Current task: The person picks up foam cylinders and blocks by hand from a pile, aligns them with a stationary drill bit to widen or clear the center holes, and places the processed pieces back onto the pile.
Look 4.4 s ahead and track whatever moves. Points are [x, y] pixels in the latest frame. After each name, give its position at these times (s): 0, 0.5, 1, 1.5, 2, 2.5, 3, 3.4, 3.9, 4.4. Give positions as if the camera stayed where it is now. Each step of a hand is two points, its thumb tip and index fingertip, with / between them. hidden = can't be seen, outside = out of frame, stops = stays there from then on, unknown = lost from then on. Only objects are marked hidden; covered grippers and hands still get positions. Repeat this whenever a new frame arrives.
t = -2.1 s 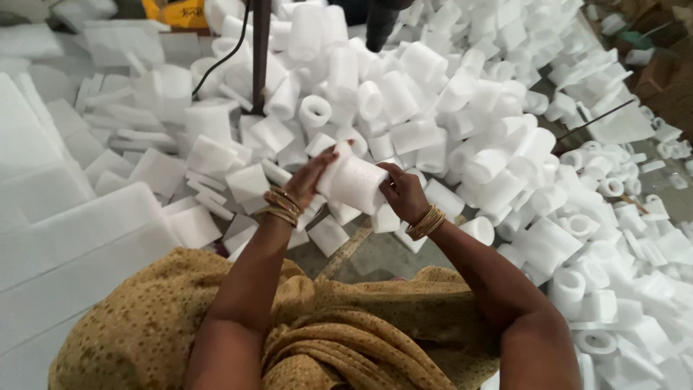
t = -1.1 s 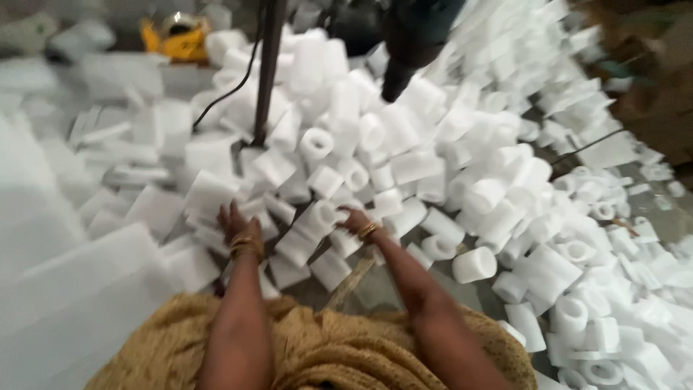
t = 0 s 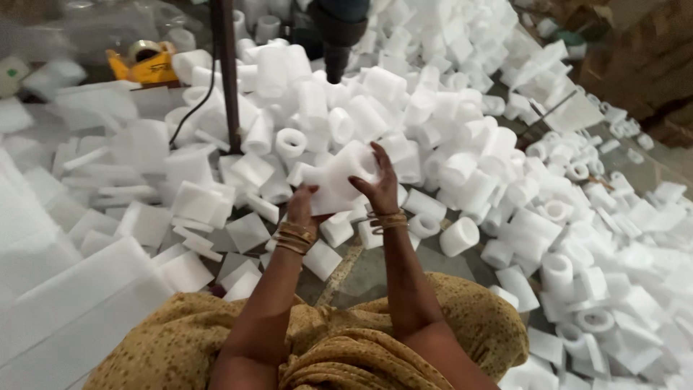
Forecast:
white foam tube: [354, 169] [356, 181] [336, 180] [336, 167] [319, 119] [318, 117] [316, 159] [304, 209] [302, 234] [299, 239]
white foam square: [322, 192] [333, 202] [310, 199] [310, 182] [294, 130] [291, 129] [285, 162] [271, 207] [272, 224] [268, 230]
left hand: [320, 190]/[327, 192] [324, 182]/[342, 180] [305, 165]/[322, 172] [293, 152]/[311, 155] [253, 112]/[308, 120] [253, 111]/[306, 114] [262, 136]/[295, 133] [260, 189]/[290, 166] [250, 222]/[276, 182] [258, 195]/[284, 161]
right hand: [348, 180]/[369, 145] [354, 212]/[377, 148] [327, 204]/[355, 149] [325, 184]/[347, 140] [314, 133]/[331, 88] [318, 130]/[335, 85] [317, 183]/[342, 131] [304, 235]/[325, 178] [298, 251]/[321, 205] [317, 227]/[312, 203]

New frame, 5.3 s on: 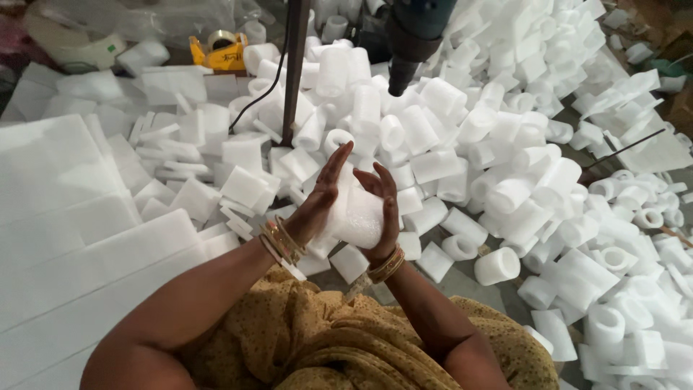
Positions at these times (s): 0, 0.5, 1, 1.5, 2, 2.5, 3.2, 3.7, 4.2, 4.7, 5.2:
white foam tube: [361, 214] [371, 215] [339, 200] [354, 196] [379, 136] [361, 178] [344, 199] [372, 233] hidden hidden hidden
white foam square: [338, 203] [349, 197] [315, 195] [331, 189] [358, 132] [333, 176] [321, 193] [355, 240] hidden hidden hidden
white foam tube: [367, 206] [367, 206] [367, 206] [367, 206] [367, 206] [367, 206] [367, 206] [367, 206] [367, 206] [371, 200] [324, 217]
left hand: [339, 203]/[347, 148] [358, 216]/[370, 151] [321, 160]/[323, 144] [341, 165]/[331, 132] [326, 129]/[313, 111] [320, 138]/[328, 136] [317, 157]/[332, 142] [308, 154]/[294, 150] [305, 189]/[291, 174] [304, 201]/[292, 188] [298, 203]/[286, 189]
right hand: [388, 199]/[376, 164] [404, 206]/[384, 170] [357, 202]/[354, 183] [365, 195]/[361, 172] [374, 149]/[394, 120] [361, 200]/[380, 157] [340, 223]/[361, 168] [387, 217]/[381, 204] [444, 158]/[442, 157] [378, 208]/[390, 204] [331, 210]/[331, 205]

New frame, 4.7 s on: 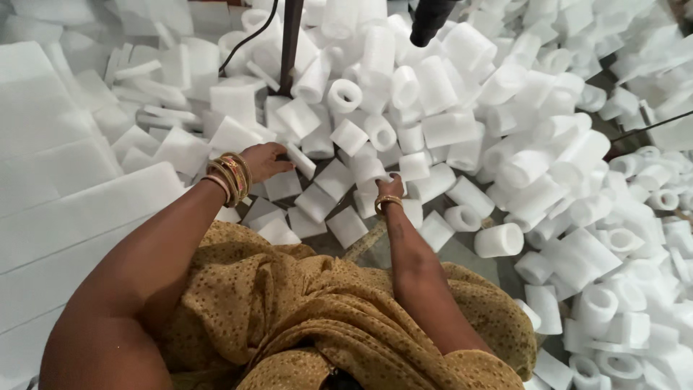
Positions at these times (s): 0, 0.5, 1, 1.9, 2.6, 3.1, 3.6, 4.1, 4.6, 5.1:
white foam tube: [367, 172] [313, 188] [287, 197] [302, 242] [303, 229] [330, 186] [350, 138] [358, 95] [357, 95] [346, 175]
white foam square: [300, 160] [300, 160] [296, 165] [255, 168] [291, 183] [313, 166] [333, 140] [348, 87] [349, 87] [329, 149]
left hand: [292, 167]/[281, 150] [286, 168]/[275, 150] [290, 179]/[271, 160] [250, 128]/[290, 101] [311, 148]/[339, 142] [321, 127]/[347, 130] [316, 97]/[354, 111] [313, 57]/[376, 76] [310, 60]/[371, 75] [318, 101]/[354, 106]
right hand: [375, 177]/[388, 172] [324, 176]/[324, 169] [303, 177]/[308, 167] [360, 182]/[361, 159] [320, 221]/[366, 144] [340, 176]/[383, 132] [352, 140]/[384, 94] [378, 95]/[407, 46] [381, 97]/[413, 51] [357, 180]/[401, 125]

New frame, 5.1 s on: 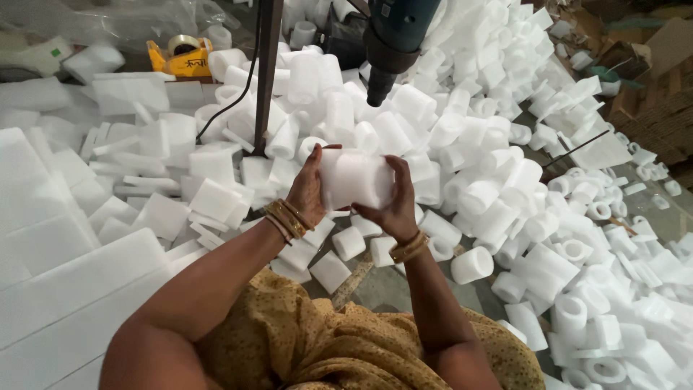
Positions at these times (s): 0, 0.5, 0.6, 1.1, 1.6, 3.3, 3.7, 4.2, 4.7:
white foam tube: [363, 181] [341, 223] [336, 225] [329, 240] [322, 232] hidden hidden hidden hidden
white foam square: [330, 179] [312, 213] [309, 215] [302, 230] [291, 228] hidden hidden hidden hidden
white foam tube: [349, 243] [349, 243] [349, 243] [349, 243] [349, 243] [349, 243] [349, 243] [359, 237] [344, 269]
left hand: [314, 143]/[340, 147] [309, 196]/[325, 164] [302, 200]/[322, 169] [294, 193]/[315, 166] [294, 180]/[313, 168] [286, 197]/[270, 187] [299, 213]/[286, 198] [286, 226]/[274, 210] [287, 232]/[277, 214]
right hand: [353, 206]/[383, 156] [333, 242]/[358, 199] [330, 244]/[354, 203] [334, 236]/[338, 216] [316, 248]/[333, 203] [510, 170]/[497, 153] [377, 197]/[376, 189] [362, 240]/[362, 223] [338, 259]/[338, 250]

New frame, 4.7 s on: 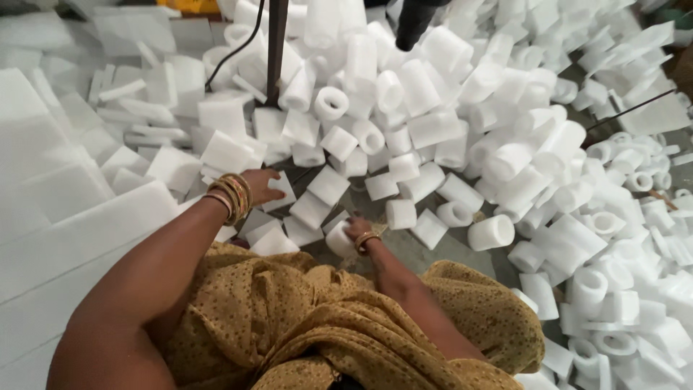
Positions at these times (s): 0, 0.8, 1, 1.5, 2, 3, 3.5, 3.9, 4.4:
white foam tube: [343, 238] [358, 192] [329, 207] [326, 215] [298, 228] [346, 136] [362, 89] [363, 90] [349, 165]
white foam square: [335, 224] [334, 155] [328, 151] [289, 159] [301, 186] [329, 142] [341, 92] [342, 91] [324, 150]
left hand: [285, 196]/[276, 175] [304, 146]/[292, 140] [303, 134]/[306, 140] [270, 130]/[308, 124] [312, 163]/[341, 165] [294, 100]/[344, 111] [296, 63]/[355, 75] [297, 68]/[357, 81] [299, 104]/[338, 109]
right hand: [340, 225]/[341, 215] [352, 187]/[351, 168] [334, 189]/[337, 166] [354, 189]/[359, 161] [328, 243]/[341, 151] [339, 149]/[367, 102] [365, 96]/[387, 51] [368, 99]/[391, 56] [347, 191]/[384, 127]

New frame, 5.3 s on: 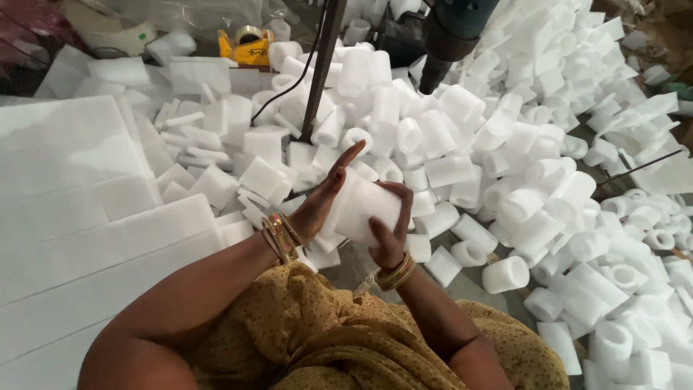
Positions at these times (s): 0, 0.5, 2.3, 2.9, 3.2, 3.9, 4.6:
white foam tube: hidden hidden [357, 167] [357, 167] [358, 172] [337, 203] [333, 211]
left hand: [341, 170]/[359, 142] [340, 162]/[360, 144] [313, 162]/[309, 165] [318, 183]/[309, 181] [315, 189]/[302, 184] [309, 200]/[298, 190] [289, 203]/[284, 186]
right hand: [370, 220]/[383, 186] [376, 211]/[378, 187] [542, 156]/[530, 144] [367, 179]/[379, 168] [355, 181]/[365, 171] [336, 229]/[335, 209] [326, 245]/[333, 213]

